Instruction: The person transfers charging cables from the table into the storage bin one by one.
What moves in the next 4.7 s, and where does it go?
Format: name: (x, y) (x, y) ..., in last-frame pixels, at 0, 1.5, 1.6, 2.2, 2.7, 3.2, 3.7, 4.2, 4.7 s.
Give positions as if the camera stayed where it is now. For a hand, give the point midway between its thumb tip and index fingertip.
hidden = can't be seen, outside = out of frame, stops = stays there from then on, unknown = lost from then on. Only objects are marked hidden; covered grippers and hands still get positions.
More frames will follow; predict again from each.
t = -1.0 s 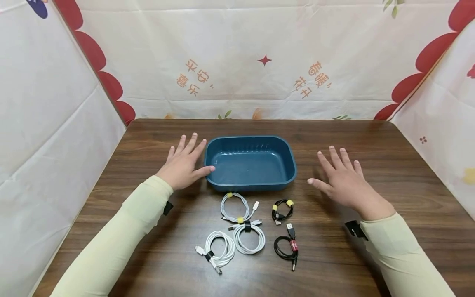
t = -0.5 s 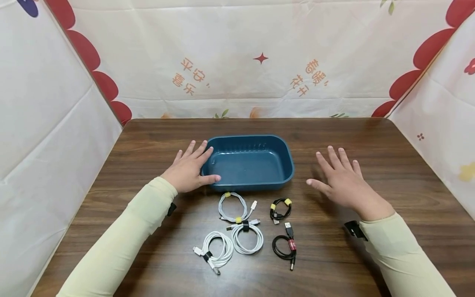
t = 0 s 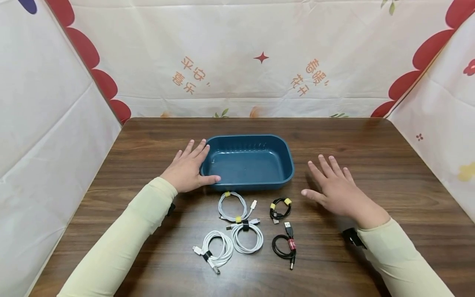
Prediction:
black cable with yellow ties: (280, 209) (280, 209) (280, 209) (278, 207) (281, 206) (291, 203) (301, 193) (297, 184) (287, 172)
right hand: (313, 176) (287, 205) (287, 206) (288, 204) (289, 205) (299, 203) (308, 193) (305, 185) (295, 174)

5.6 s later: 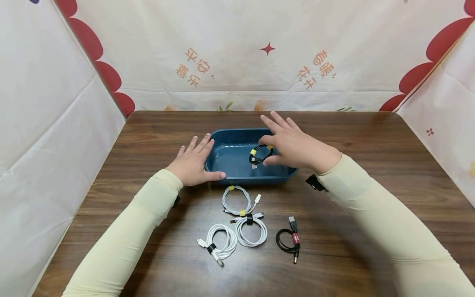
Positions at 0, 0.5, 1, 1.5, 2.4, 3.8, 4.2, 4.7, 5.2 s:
black cable with yellow ties: (261, 154) (253, 151) (243, 147) (238, 145) (228, 151) stops
right hand: (269, 156) (261, 152) (251, 148) (244, 145) (236, 151) unknown

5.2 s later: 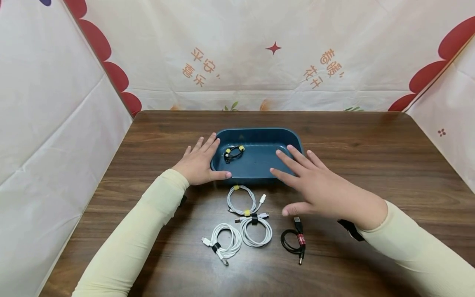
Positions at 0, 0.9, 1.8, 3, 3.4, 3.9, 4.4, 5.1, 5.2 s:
black cable with red tie: (293, 241) (293, 241) (289, 233) (289, 229) (289, 217) (288, 186) (285, 164) (269, 147) (268, 147)
right hand: (283, 191) (291, 231) (289, 233) (291, 233) (293, 222) (291, 191) (288, 170) (271, 152) (270, 152)

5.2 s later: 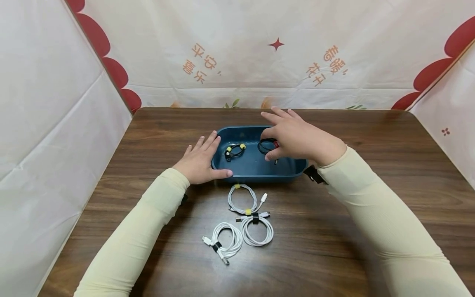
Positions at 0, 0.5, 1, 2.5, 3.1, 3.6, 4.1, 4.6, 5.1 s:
black cable with red tie: (269, 146) (262, 142) (258, 145) (254, 155) stops
right hand: (272, 151) (264, 145) (262, 147) (256, 144) (263, 174) (270, 216) (268, 232) stops

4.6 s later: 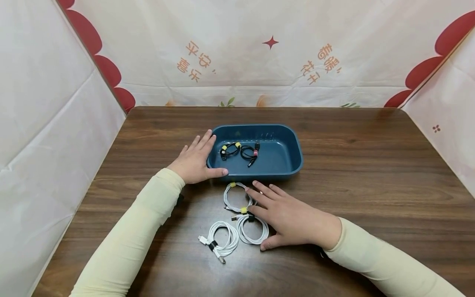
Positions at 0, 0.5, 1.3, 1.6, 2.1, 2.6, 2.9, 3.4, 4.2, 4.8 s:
white coiled cable with black tie: (253, 229) (256, 232) (257, 233) (257, 233) (259, 223) (265, 198) (269, 184) (268, 179) (265, 171) (263, 173)
right hand: (260, 228) (264, 230) (266, 233) (266, 233) (267, 223) (274, 198) (277, 185) unknown

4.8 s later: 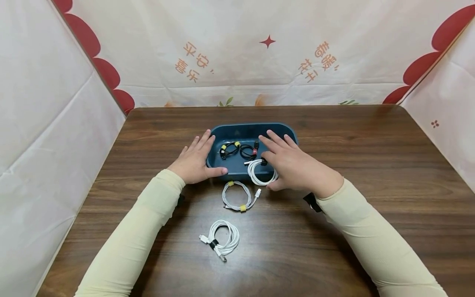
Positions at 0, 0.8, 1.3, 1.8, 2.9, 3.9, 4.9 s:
white coiled cable with black tie: (262, 172) (265, 150) (265, 144) (260, 138) (262, 148) stops
right hand: (271, 173) (274, 151) (275, 145) (270, 140) (273, 145) (260, 132) (285, 151)

